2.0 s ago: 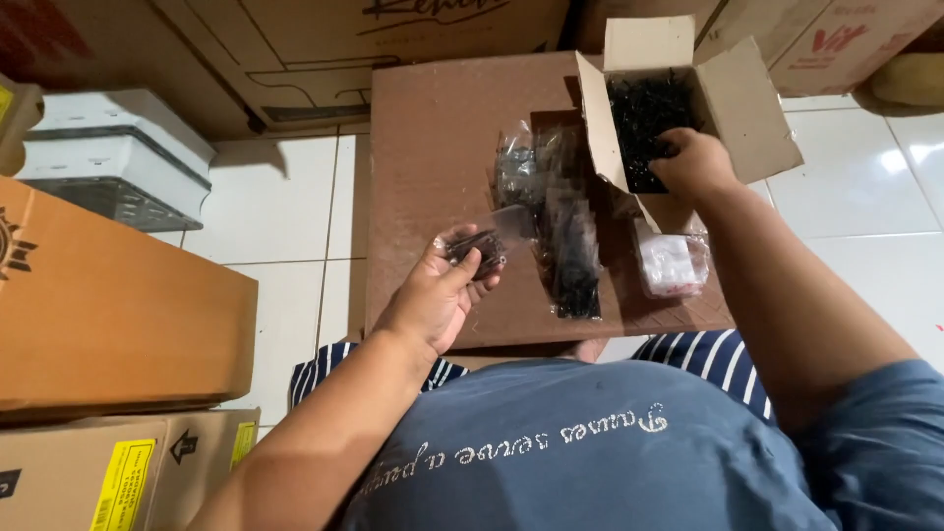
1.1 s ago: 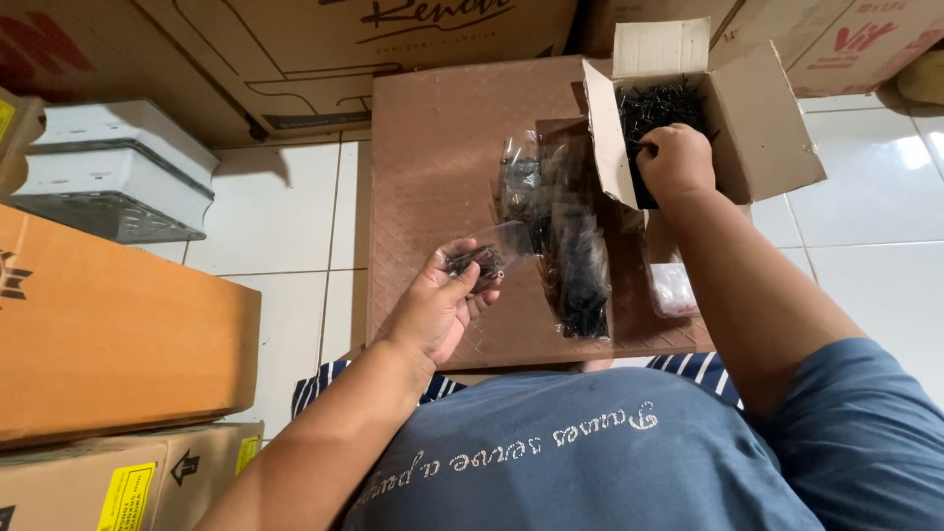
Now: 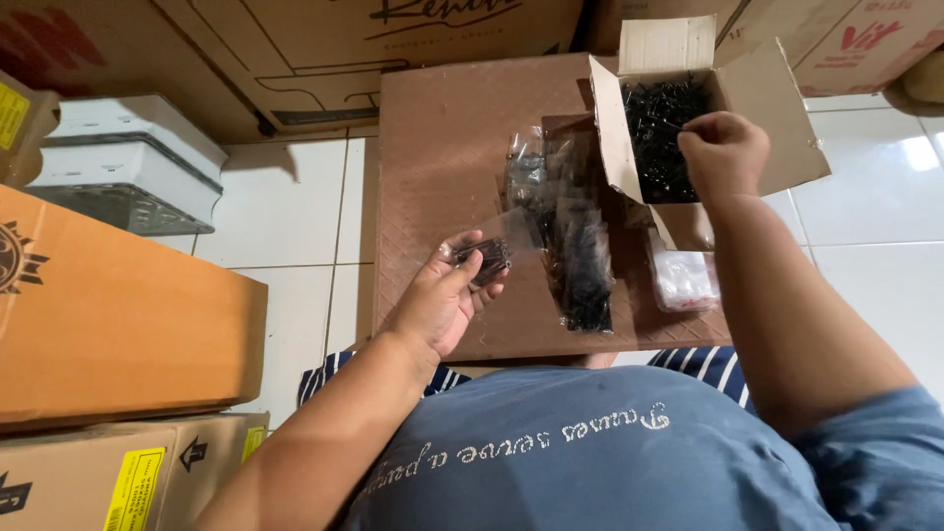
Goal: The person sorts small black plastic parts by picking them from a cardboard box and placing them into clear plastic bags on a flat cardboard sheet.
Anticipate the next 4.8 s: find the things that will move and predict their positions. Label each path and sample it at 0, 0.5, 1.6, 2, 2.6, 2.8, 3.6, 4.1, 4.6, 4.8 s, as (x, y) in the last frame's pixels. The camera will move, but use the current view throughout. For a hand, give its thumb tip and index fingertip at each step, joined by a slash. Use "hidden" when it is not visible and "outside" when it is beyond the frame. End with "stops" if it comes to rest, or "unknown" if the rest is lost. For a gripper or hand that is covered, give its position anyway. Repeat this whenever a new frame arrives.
clear plastic bag of black parts: (491, 252) (513, 269) (524, 281) (524, 283) (522, 275) (530, 282) (521, 291) (518, 296) (537, 279) (531, 286)
pinch of thin black plastic parts: (684, 131) (578, 247) (533, 256) (527, 262) (542, 251) (534, 260) (529, 274) hidden hidden hidden
left hand: (477, 255)/(477, 236) (498, 267)/(499, 247) (517, 277)/(520, 259) (513, 272)/(520, 257) (502, 263)/(509, 257) (516, 272)/(523, 259) (514, 277)/(519, 268) (516, 281)/(520, 270) (512, 274)/(519, 254) (518, 282)/(525, 259)
right hand: (685, 139)/(684, 125) (608, 256)/(605, 239) (546, 265)/(556, 250) (543, 269)/(543, 254) (566, 248)/(584, 238) (555, 260)/(565, 247) (544, 288)/(548, 270) (535, 300)/(540, 275) (560, 262)/(565, 252) (555, 283)/(554, 270)

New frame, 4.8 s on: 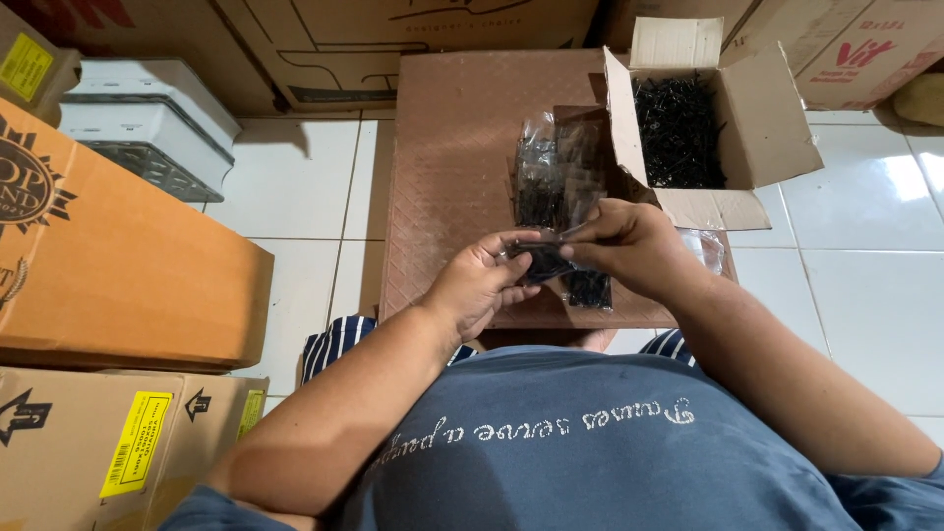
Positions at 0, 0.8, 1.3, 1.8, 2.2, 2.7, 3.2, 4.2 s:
clear plastic bag of black parts: (543, 257) (533, 255) (535, 264) (539, 290) (546, 215) (552, 220) (554, 210) (554, 210)
left hand: (529, 255)/(536, 235) (536, 278)/(530, 250) (543, 287)/(533, 257) (533, 290)/(535, 272) (515, 273)/(504, 251) (514, 287)/(506, 270) (520, 286)/(518, 268) (521, 288)/(521, 269)
right hand: (565, 257)/(565, 244) (554, 275)/(547, 223) (538, 279)/(538, 259) (547, 280)/(545, 268) (558, 213)/(550, 208) (565, 219)/(568, 205) (706, 269)/(707, 261) (693, 262)/(705, 256)

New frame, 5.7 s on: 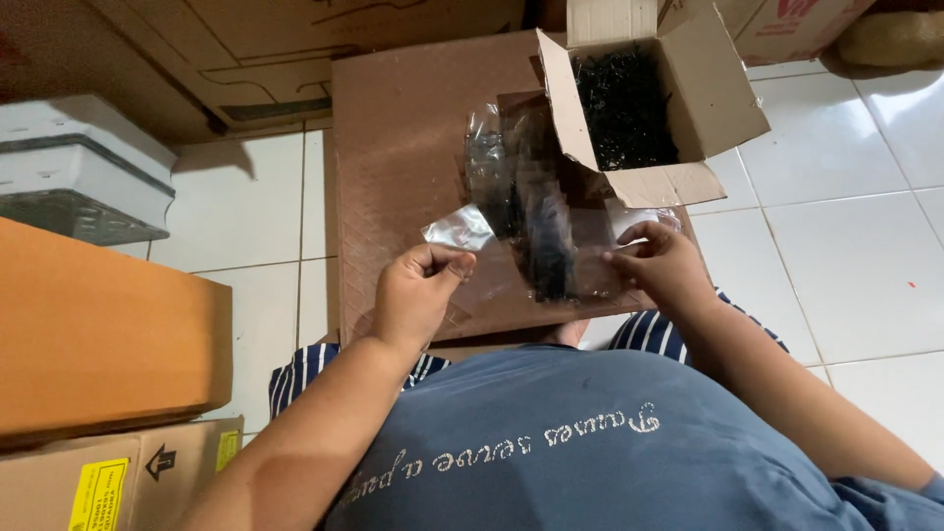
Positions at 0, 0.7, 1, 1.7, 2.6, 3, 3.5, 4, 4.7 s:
small clear plastic bag: (459, 230) (463, 257) (495, 276) (496, 270) (493, 297) (488, 285) (491, 299) (488, 303) (470, 283)
left hand: (473, 254)/(469, 258) (474, 271)/(474, 266) (498, 283)/(496, 274) (493, 275)/(493, 269) (497, 292)/(494, 280) (463, 295)/(459, 284) (487, 323)/(513, 282) (509, 328)/(515, 294) (492, 302)/(488, 279)
right hand: (606, 265)/(618, 248) (614, 239)/(620, 222) (571, 277)/(551, 255) (507, 272)/(505, 259) (507, 300)/(501, 280) (529, 284)/(513, 271) (515, 309)/(505, 302) (503, 309)/(500, 311) (613, 131)/(613, 102)

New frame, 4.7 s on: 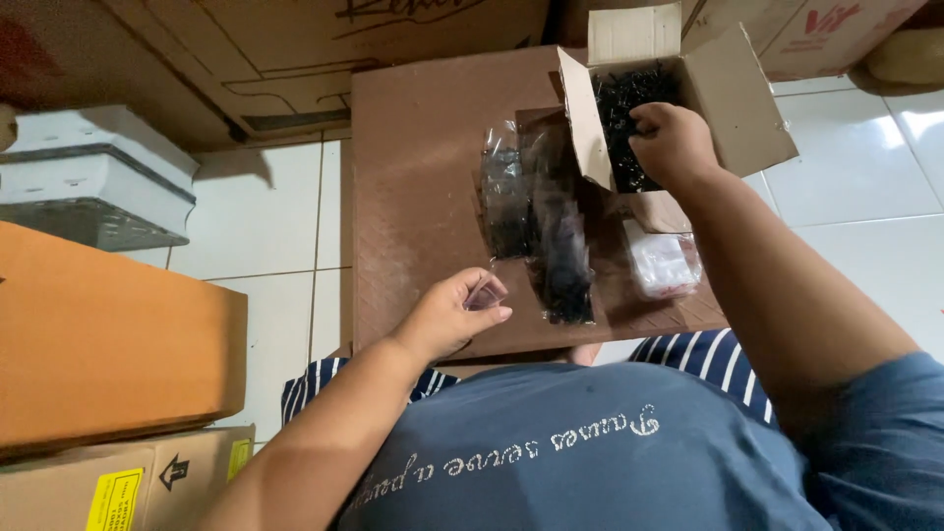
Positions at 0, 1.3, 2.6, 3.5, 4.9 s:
pinch of thin black plastic parts: hidden (568, 214) (550, 249) (497, 285) hidden
left hand: (506, 313)/(502, 289) (504, 309)/(499, 286) (504, 322)/(504, 294) (512, 310)/(504, 287) (495, 292)/(502, 269)
right hand: (632, 142)/(633, 113) (581, 213)/(579, 202) (548, 263)/(541, 241) (511, 273)/(523, 255) (631, 161)/(624, 148)

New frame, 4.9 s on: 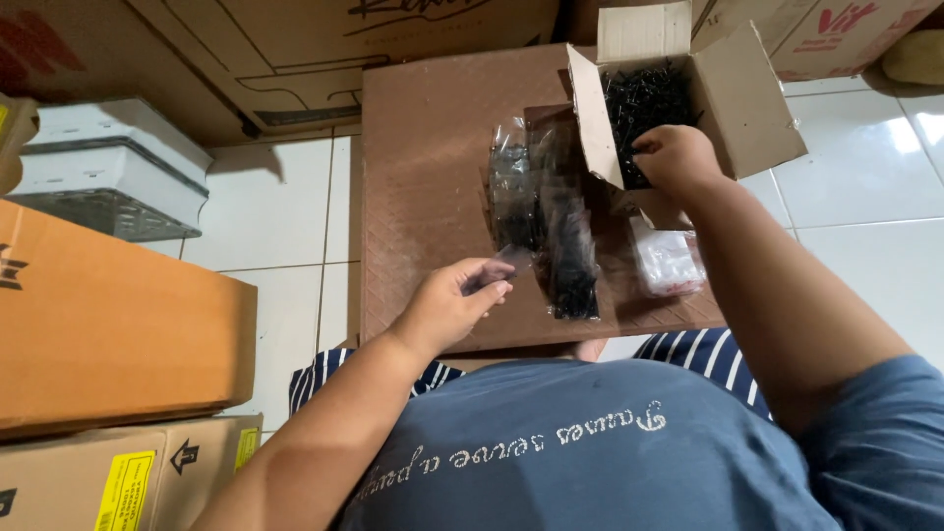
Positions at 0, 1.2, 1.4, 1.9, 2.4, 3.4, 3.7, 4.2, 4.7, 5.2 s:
pinch of thin black plastic parts: hidden (628, 136) (641, 130) (570, 206) (517, 254) (515, 254) hidden hidden hidden hidden
right hand: (639, 160)/(633, 146) (635, 143)/(635, 131) (645, 135)/(643, 125) (582, 205)/(583, 188) (526, 243)/(534, 224) (524, 251)/(538, 239) (507, 271)/(517, 256) (625, 137)/(627, 124) (628, 179)/(631, 161) (639, 174)/(632, 171)

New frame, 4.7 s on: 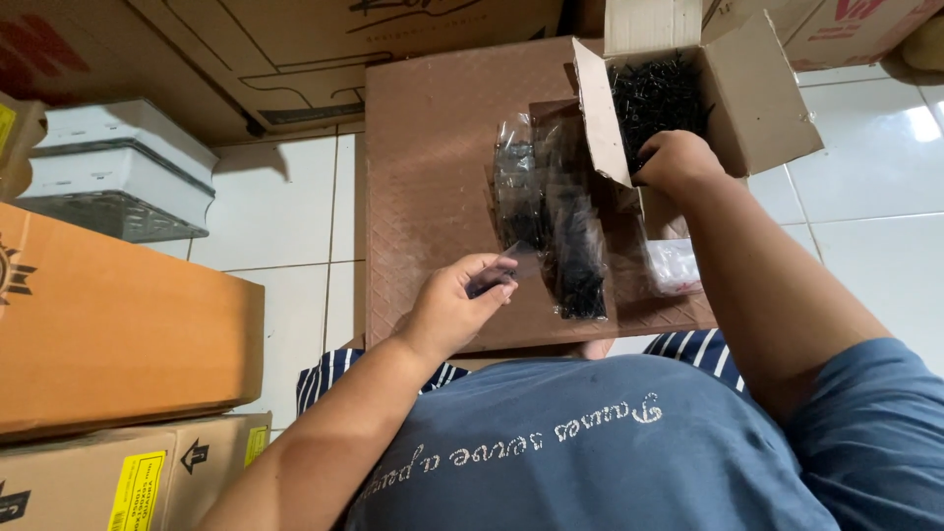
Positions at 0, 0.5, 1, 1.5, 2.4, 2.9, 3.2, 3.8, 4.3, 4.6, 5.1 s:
small clear plastic bag: (494, 274) (491, 271) (491, 272) (493, 272) (496, 274) (500, 281) (499, 278) (506, 275) (507, 284) stops
pinch of thin black plastic parts: hidden hidden hidden (647, 150) (543, 253) (526, 268) (523, 254) (541, 258) hidden hidden hidden
left hand: (509, 289)/(515, 262) (504, 287)/(509, 260) (503, 286)/(509, 259) (507, 286)/(510, 258) (507, 294)/(513, 266) (516, 296)/(522, 269) (511, 296)/(519, 266) (509, 297)/(518, 270) (524, 297)/(533, 270) stops
right hand: (637, 179)/(640, 160) (648, 174)/(641, 170) (644, 180)/(639, 178) (651, 162)/(645, 149) (565, 258)/(559, 243) (538, 272)/(534, 256) (533, 260)/(530, 249) (558, 256)/(548, 246) (542, 275)/(533, 258) (553, 268)/(545, 261) (546, 291)/(535, 282)

